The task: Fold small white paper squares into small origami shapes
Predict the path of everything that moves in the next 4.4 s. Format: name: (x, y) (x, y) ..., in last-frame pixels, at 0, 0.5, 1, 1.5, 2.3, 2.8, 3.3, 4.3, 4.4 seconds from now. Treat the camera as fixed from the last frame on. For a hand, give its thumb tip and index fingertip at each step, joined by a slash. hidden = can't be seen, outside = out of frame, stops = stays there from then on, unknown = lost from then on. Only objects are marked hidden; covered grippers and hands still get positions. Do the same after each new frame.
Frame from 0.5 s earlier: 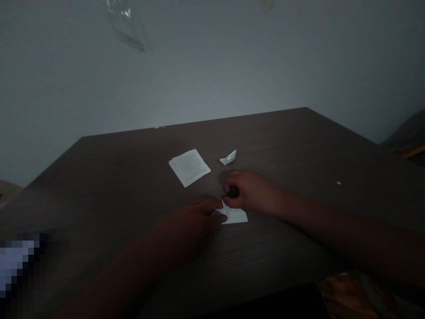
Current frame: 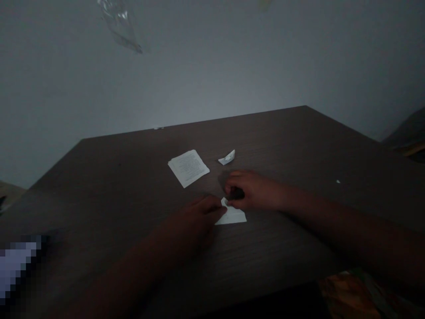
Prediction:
white paper folded into a triangle: (230, 214) (231, 213) (229, 209) (226, 201) (229, 205) (223, 208) (223, 210) stops
left hand: (210, 226)/(227, 213) (214, 228)/(229, 218) (222, 233)/(228, 207) (246, 246)/(226, 197) (225, 259)/(228, 200) (219, 221)/(224, 201) (213, 227)/(221, 210) (203, 225)/(220, 211) (202, 225)/(219, 211)
right hand: (227, 205)/(228, 198) (237, 215)/(237, 199) (230, 214)/(227, 202) (223, 233)/(212, 191) (251, 265)/(215, 195) (250, 265)/(213, 194) (229, 235)/(214, 195) (237, 221)/(218, 199) (236, 223)/(218, 199)

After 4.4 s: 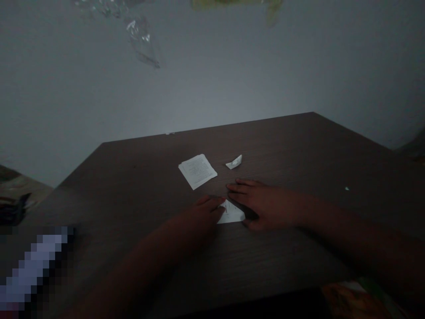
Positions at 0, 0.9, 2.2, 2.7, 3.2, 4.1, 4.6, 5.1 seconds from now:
left hand: (209, 226)/(226, 213) (215, 226)/(224, 214) (221, 225)/(228, 211) (222, 223)/(228, 214) (219, 219)/(225, 216) (211, 224)/(221, 212) (212, 249)/(218, 210) (215, 259)/(222, 210)
right hand: (242, 225)/(224, 201) (240, 222)/(226, 204) (238, 215)/(228, 208) unknown

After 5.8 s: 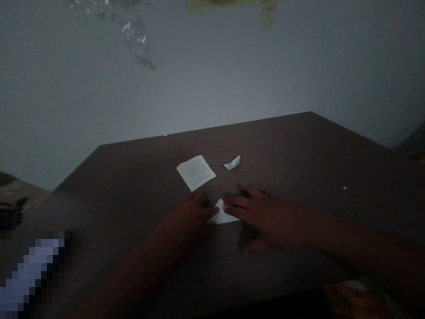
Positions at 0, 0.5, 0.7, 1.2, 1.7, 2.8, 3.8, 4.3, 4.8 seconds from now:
white paper folded into a triangle: (222, 214) (222, 214) (222, 213) (222, 211) (221, 211) (221, 210) (217, 202) stops
left hand: (211, 224)/(217, 216) (209, 225)/(213, 220) (207, 223)/(212, 221) (210, 218)/(212, 221) (211, 220)/(214, 222) (212, 213)/(213, 219) (212, 205)/(210, 210) (211, 206)/(209, 206) (205, 208)/(203, 204)
right hand: (243, 257)/(220, 217) (231, 219)/(224, 216) (229, 219)/(225, 215) (224, 224)/(226, 217) (224, 222)/(223, 215) (225, 212)/(225, 215) (222, 211)/(218, 213) (222, 216)/(216, 212) (224, 219)/(216, 215)

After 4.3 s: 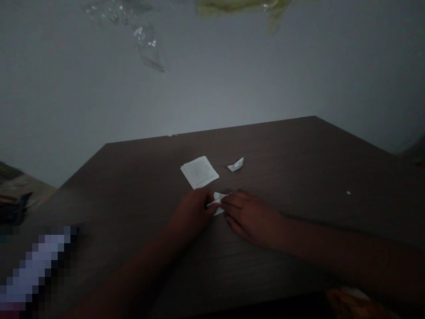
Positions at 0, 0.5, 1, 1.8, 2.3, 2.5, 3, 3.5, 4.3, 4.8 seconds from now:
white paper folded into a triangle: (218, 203) (216, 204) (220, 208) (226, 208) stops
left hand: (213, 206)/(212, 207) (207, 208)/(206, 204) (212, 212)/(221, 201) (219, 219)/(225, 203) (218, 217)/(225, 205) (221, 218)/(227, 207) (218, 219)/(226, 206) (219, 223)/(226, 210) unknown
right hand: (224, 217)/(218, 213) (226, 220)/(218, 215) (230, 214)/(221, 214) (230, 200)/(229, 197) (230, 192)/(232, 190) (225, 208)/(227, 202) (229, 190)/(233, 187) (230, 193)/(230, 193) (222, 222)/(225, 208) (225, 215)/(228, 206)

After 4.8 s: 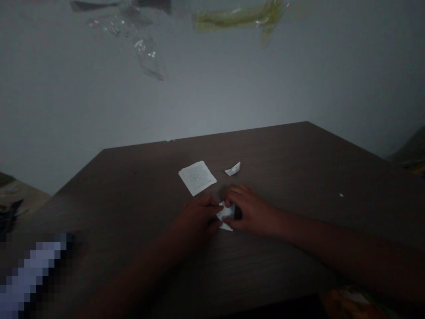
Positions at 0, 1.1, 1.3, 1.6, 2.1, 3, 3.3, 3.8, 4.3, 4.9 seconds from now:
left hand: (215, 224)/(226, 214) (216, 224)/(224, 212) (215, 223)/(224, 215) (215, 224)/(224, 215) (216, 224)/(224, 212) (218, 230)/(230, 220) (219, 229)/(229, 217) (222, 229)/(230, 218) (221, 221)/(230, 209) (223, 224)/(231, 209)
right hand: (223, 220)/(226, 211) (227, 203)/(227, 206) (226, 213)/(229, 220) (226, 216)/(229, 223) (231, 207)/(232, 213) (231, 210)/(229, 205) (234, 200)/(234, 195) (232, 205)/(232, 209) (229, 202)/(230, 205) (229, 203)/(230, 207)

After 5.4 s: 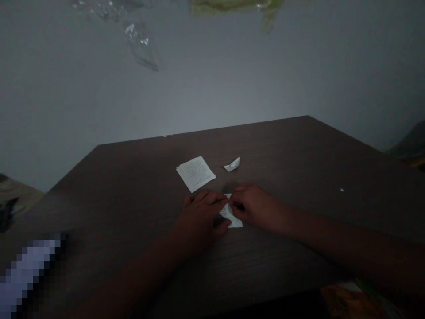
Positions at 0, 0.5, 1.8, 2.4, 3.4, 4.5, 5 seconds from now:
left hand: (221, 222)/(230, 207) (221, 223)/(230, 206) (223, 224)/(230, 210) (223, 224)/(231, 205) (229, 225)/(232, 205) (220, 220)/(223, 204) (218, 220)/(219, 205)
right hand: (231, 208)/(232, 215) (234, 222)/(232, 230) (240, 227)/(235, 222) (237, 219)/(237, 214) (231, 190)/(236, 191) (236, 187)/(231, 188) (233, 188)/(235, 183)

